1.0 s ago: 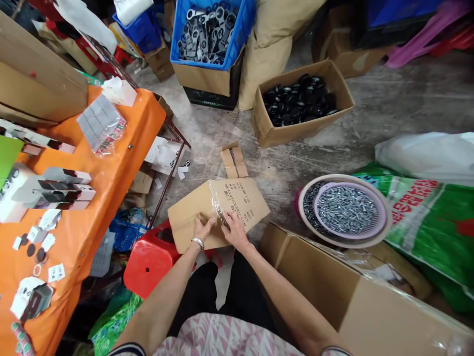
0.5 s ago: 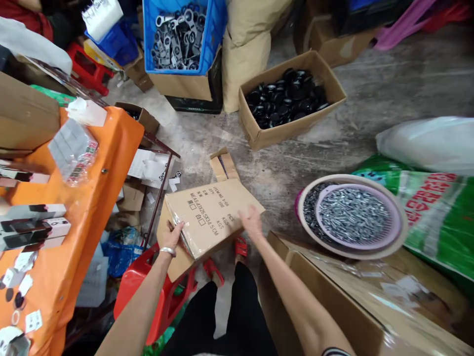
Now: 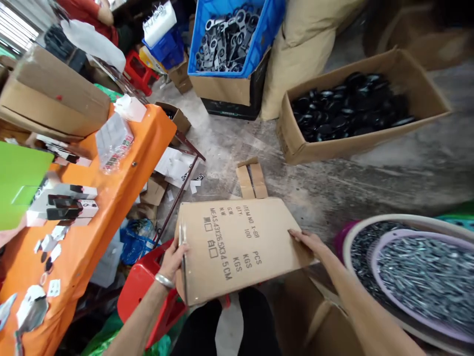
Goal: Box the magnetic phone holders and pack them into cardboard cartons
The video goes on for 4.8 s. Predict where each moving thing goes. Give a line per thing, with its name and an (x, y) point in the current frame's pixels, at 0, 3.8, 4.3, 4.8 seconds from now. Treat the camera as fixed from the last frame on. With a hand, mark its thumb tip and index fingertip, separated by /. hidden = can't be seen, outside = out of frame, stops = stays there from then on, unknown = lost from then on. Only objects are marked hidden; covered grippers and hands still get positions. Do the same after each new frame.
empty brown cardboard carton: (241, 247) (190, 188) (192, 192) (193, 198)

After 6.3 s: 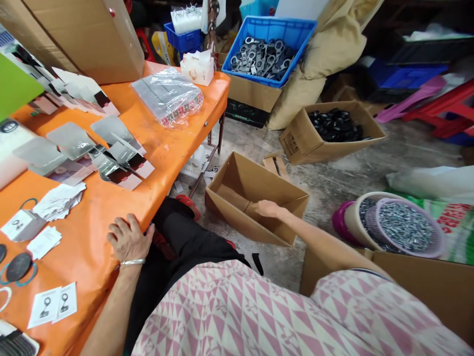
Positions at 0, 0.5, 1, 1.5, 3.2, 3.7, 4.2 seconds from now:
empty brown cardboard carton: (256, 200) (253, 196) (251, 191) (248, 192) hidden hidden hidden
left hand: (153, 224)/(130, 214) (153, 223)/(132, 211) (153, 224)/(132, 212) (129, 259)/(112, 252) unknown
right hand: (255, 211)/(253, 210) (233, 220)/(229, 217) (233, 216)/(234, 215) (226, 174)/(229, 170) (97, 266)/(103, 256) (107, 271)/(106, 263) (99, 267)/(95, 264)

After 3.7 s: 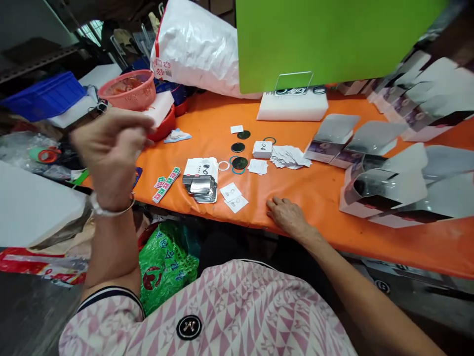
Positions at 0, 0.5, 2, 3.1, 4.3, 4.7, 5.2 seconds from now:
black round disc: (238, 147) (240, 145) (275, 206) (279, 204) (306, 200) (306, 202) hidden
small phone holder box: (330, 138) (330, 138) (330, 138) (330, 138) (330, 138) (313, 130) (277, 196)
left hand: (144, 133)/(154, 122) (243, 147)/(238, 143) (240, 165)/(244, 154) (252, 167)/(251, 168) (318, 145)/(322, 123) (318, 138)/(315, 121) (280, 207)/(276, 187)
right hand: (270, 212)/(270, 207) (270, 205)/(268, 200) (281, 199)/(278, 195) (286, 197)/(281, 194) (317, 201)/(316, 209) (316, 201)/(315, 210) (297, 186)/(290, 190)

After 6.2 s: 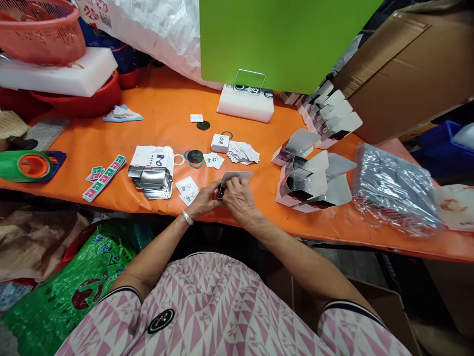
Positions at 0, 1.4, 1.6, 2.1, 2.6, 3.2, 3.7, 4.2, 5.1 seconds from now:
small phone holder box: (228, 187) (227, 193) (225, 192) (244, 202) (366, 214) (361, 218) stops
small phone holder box: (298, 182) (298, 182) (298, 182) (298, 182) (298, 182) (236, 193) (226, 189) (230, 192) (228, 188)
small white instruction card: hidden hidden hidden hidden hidden hidden hidden (219, 143) (239, 166)
left hand: (229, 203)/(229, 180) (229, 202)/(228, 183) (229, 202)/(227, 183) (229, 203)/(227, 177) (233, 204)/(232, 186) (233, 206)/(227, 175) (220, 195)/(221, 179) (220, 198)/(219, 181) (220, 201)/(219, 181)
right hand: (227, 191)/(227, 193) (232, 196)/(228, 187) (232, 202)/(228, 190) (249, 209)/(245, 199) (368, 208)/(373, 205) (260, 181)/(256, 190) (233, 135)/(232, 141) (215, 143)/(219, 141) (232, 169)/(241, 171)

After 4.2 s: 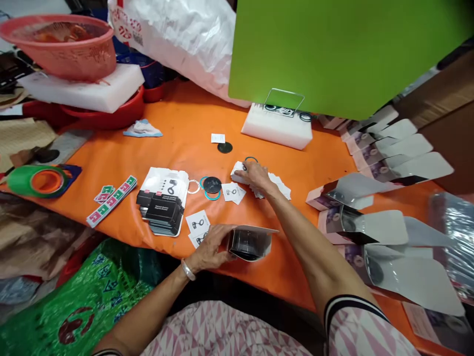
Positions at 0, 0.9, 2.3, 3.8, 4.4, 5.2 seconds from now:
black round disc: (212, 185) (212, 185) (212, 185) (205, 194) (250, 310) hidden
small white instruction card: (240, 171) (265, 208) (287, 261) (305, 261) (265, 313) hidden
left hand: (239, 259)/(238, 228) (238, 260)/(238, 227) (222, 255)/(218, 231) (202, 187)/(201, 190) (248, 295)/(233, 289) (248, 262)/(242, 231)
right hand: (236, 171)/(241, 169) (255, 211)/(266, 213) (299, 262)/(298, 264) (318, 260)/(311, 259) (271, 317)/(260, 312) (255, 234)/(252, 235)

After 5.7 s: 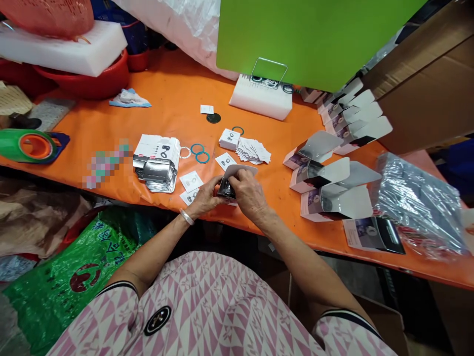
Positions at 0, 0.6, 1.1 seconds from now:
right hand: (232, 184)/(230, 183) (223, 198)/(226, 194) (220, 198)/(227, 186)

